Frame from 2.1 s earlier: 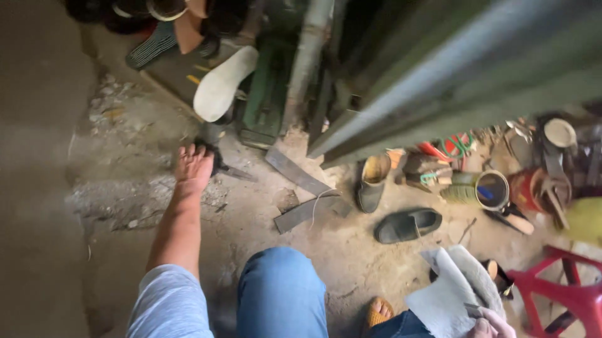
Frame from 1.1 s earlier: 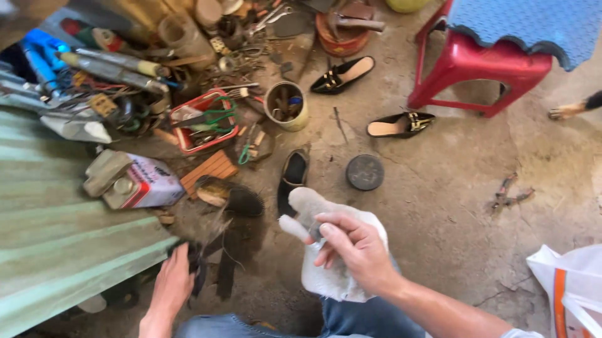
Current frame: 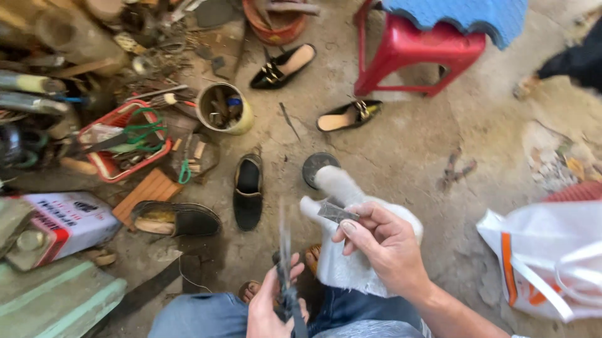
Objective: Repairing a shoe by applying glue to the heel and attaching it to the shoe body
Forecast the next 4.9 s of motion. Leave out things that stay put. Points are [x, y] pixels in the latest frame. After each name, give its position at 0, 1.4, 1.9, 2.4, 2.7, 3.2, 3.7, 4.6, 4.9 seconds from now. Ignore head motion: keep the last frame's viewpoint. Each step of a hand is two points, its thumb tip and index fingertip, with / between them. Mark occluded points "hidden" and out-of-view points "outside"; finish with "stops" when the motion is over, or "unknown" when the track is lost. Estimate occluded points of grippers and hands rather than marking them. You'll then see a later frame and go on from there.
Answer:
large scissors with black wrapped handles: [286, 280] [347, 256] [345, 256] [339, 262] [338, 255] [334, 261] [335, 265] [326, 266] [324, 264]
small dark rubber heel piece: [336, 212] [352, 221] [352, 218] [352, 222] [351, 223] [348, 229] [349, 238] [342, 249] [341, 245]
left hand: [298, 307]/[295, 258] [345, 294]/[324, 236] [345, 294]/[326, 239] [347, 295]/[330, 241] [341, 293]/[322, 239] [335, 296]/[322, 247] [330, 299]/[323, 248] [321, 302]/[316, 246] [333, 303]/[317, 245]
right hand: [348, 228]/[347, 217] [369, 234]/[361, 222] [369, 230]/[360, 230] [369, 235]/[362, 224] [368, 237]/[361, 224] [361, 240]/[351, 236] [360, 249]/[351, 244] [354, 259]/[346, 249] [355, 257]/[344, 246]

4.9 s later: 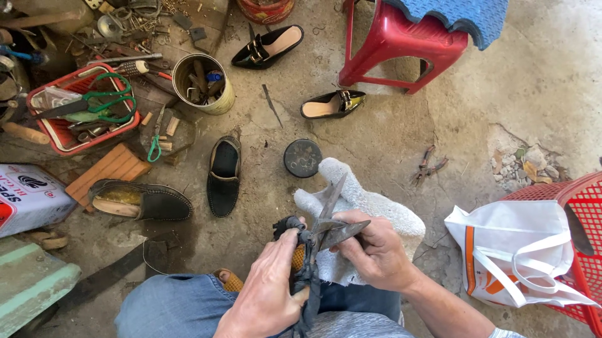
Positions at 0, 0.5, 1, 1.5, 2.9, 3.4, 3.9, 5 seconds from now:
large scissors with black wrapped handles: [313, 238] [310, 241] [314, 243] [321, 242] [272, 175] [267, 166] [267, 166] [283, 142]
small dark rubber heel piece: [325, 225] [328, 221] [333, 226] [342, 232] [361, 218] [355, 217] [364, 221] [354, 216]
round black puck-shaped block: [302, 158] [302, 158] [302, 158] [302, 158] [302, 158] [301, 155] [257, 104] [259, 111]
left hand: [311, 286]/[298, 227] [303, 278]/[295, 242] [294, 283]/[296, 239] [295, 283]/[296, 231] [266, 194]/[269, 197] [322, 171]/[311, 135] [282, 129]/[267, 96] [284, 136]/[278, 132]
right hand: [339, 238]/[328, 227] [332, 232]/[325, 233] [338, 234]/[338, 244] [340, 238]/[340, 242] [356, 218]/[349, 213] [348, 216]/[342, 214] [359, 222]/[353, 214] [349, 219]/[343, 214]

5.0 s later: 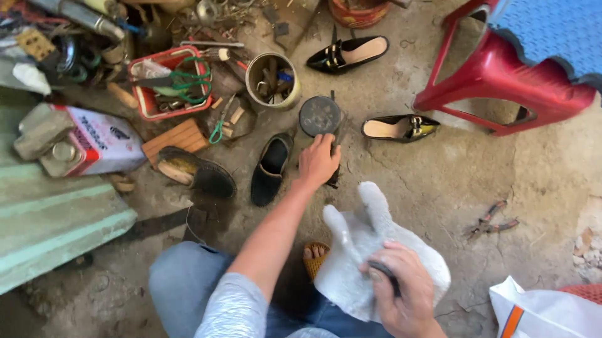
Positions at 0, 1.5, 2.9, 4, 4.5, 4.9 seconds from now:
large scissors with black wrapped handles: [333, 161] [360, 179] stops
small dark rubber heel piece: [382, 269] [466, 207] [487, 222] [475, 300] [464, 285] [457, 272]
black high-heeled mule with gold buckle: [401, 128] [401, 128] [385, 166] outside outside outside
left hand: [338, 148]/[333, 143] [384, 304]/[400, 271] [401, 92]/[399, 93] outside/[418, 294] [387, 305]/[388, 271] [401, 317]/[395, 276]
right hand: [375, 271]/[370, 263] [473, 227]/[466, 204] [481, 236]/[487, 207] outside/[462, 303] [473, 302]/[459, 277] [457, 286]/[459, 274]

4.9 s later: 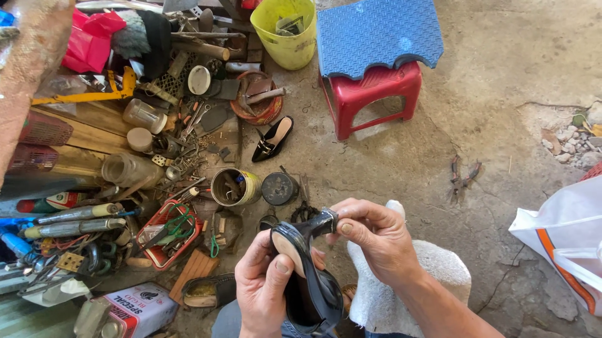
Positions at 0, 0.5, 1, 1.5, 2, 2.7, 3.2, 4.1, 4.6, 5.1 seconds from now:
small dark rubber heel piece: [335, 221] [334, 213] [345, 222] [336, 215] [333, 215] [333, 203] [323, 199] [335, 203] [362, 182] [368, 186]
black high-heeled mule with gold buckle: [309, 272] [319, 270] [337, 277] [307, 267] [298, 257] [310, 250] [310, 249] [299, 245] [288, 218] [339, 195]
left hand: [287, 261]/[295, 246] [328, 278]/[320, 243] [344, 296]/[337, 259] [297, 257]/[306, 236] [275, 229]/[265, 190] [285, 214]/[289, 183] [285, 207]/[298, 183] [291, 236]/[266, 199] [285, 197]/[261, 181] [352, 185]/[335, 170]
right hand: [341, 229]/[337, 221] [345, 226]/[341, 215] [353, 225]/[354, 222] [348, 224]/[338, 216] [338, 220]/[338, 215] [341, 213]/[339, 206] [332, 214]/[330, 203] [340, 213]/[340, 194] [364, 196]/[366, 167] [373, 199]/[369, 174]

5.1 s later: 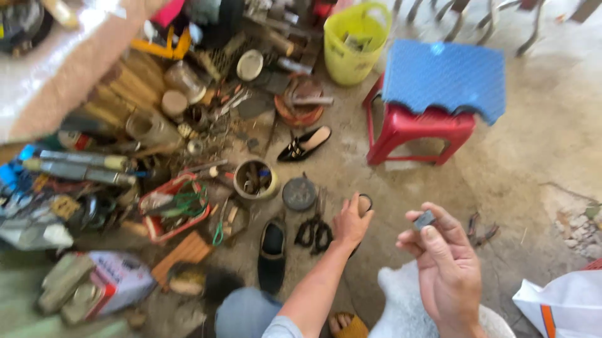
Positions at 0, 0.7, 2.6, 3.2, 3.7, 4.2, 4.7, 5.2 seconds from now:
small dark rubber heel piece: [424, 220] [431, 213] hidden [401, 122] [372, 133] [385, 124] [377, 126] [366, 132]
black high-heeled mule with gold buckle: [358, 218] [348, 209] stops
brown sanding block: [308, 91] [308, 91] [299, 66] [318, 140] [355, 124] [376, 118] [371, 119] [350, 90]
left hand: [373, 212]/[358, 192] [326, 174]/[325, 167] [331, 197]/[337, 213] [326, 155]/[313, 151] [356, 136]/[351, 139] [369, 127]/[367, 135] [366, 131]/[352, 128] [345, 108]/[329, 100]
right hand: [427, 234]/[427, 208] [430, 231]/[434, 203] [303, 88]/[299, 84] [406, 129]/[387, 114] [376, 144]/[361, 130] [386, 126]/[366, 124] [379, 135]/[373, 123] [376, 136]/[368, 129]

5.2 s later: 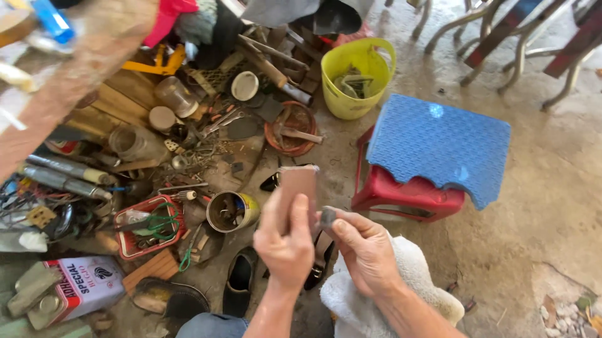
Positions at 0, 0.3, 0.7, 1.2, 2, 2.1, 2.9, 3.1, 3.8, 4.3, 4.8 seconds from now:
small dark rubber heel piece: [327, 217] [333, 220] [330, 221] [334, 213] [326, 224] [321, 225] [321, 231] [331, 219] [329, 214] [318, 220] [335, 208]
brown sanding block: [297, 197] [301, 224] [302, 212] [305, 217] [298, 225] [293, 219] [291, 225] [297, 239] [294, 243] [264, 209] [297, 175]
left hand: [297, 204]/[283, 189] [299, 227]/[298, 212] [303, 217]/[302, 207] [305, 223]/[299, 210] [297, 231]/[291, 218] [295, 228]/[290, 216] [293, 229]/[291, 217] [296, 243]/[295, 228] [293, 246]/[287, 229] [265, 213]/[263, 205] [285, 179]/[279, 178]
right hand: [336, 225]/[330, 213] [343, 214]/[324, 206] [339, 220]/[333, 205] [341, 217]/[340, 207] [327, 230]/[333, 227] [326, 230]/[332, 226] [324, 233]/[331, 230] [327, 231]/[333, 228] [334, 222]/[330, 211] [327, 224]/[327, 214] [343, 213]/[336, 192]

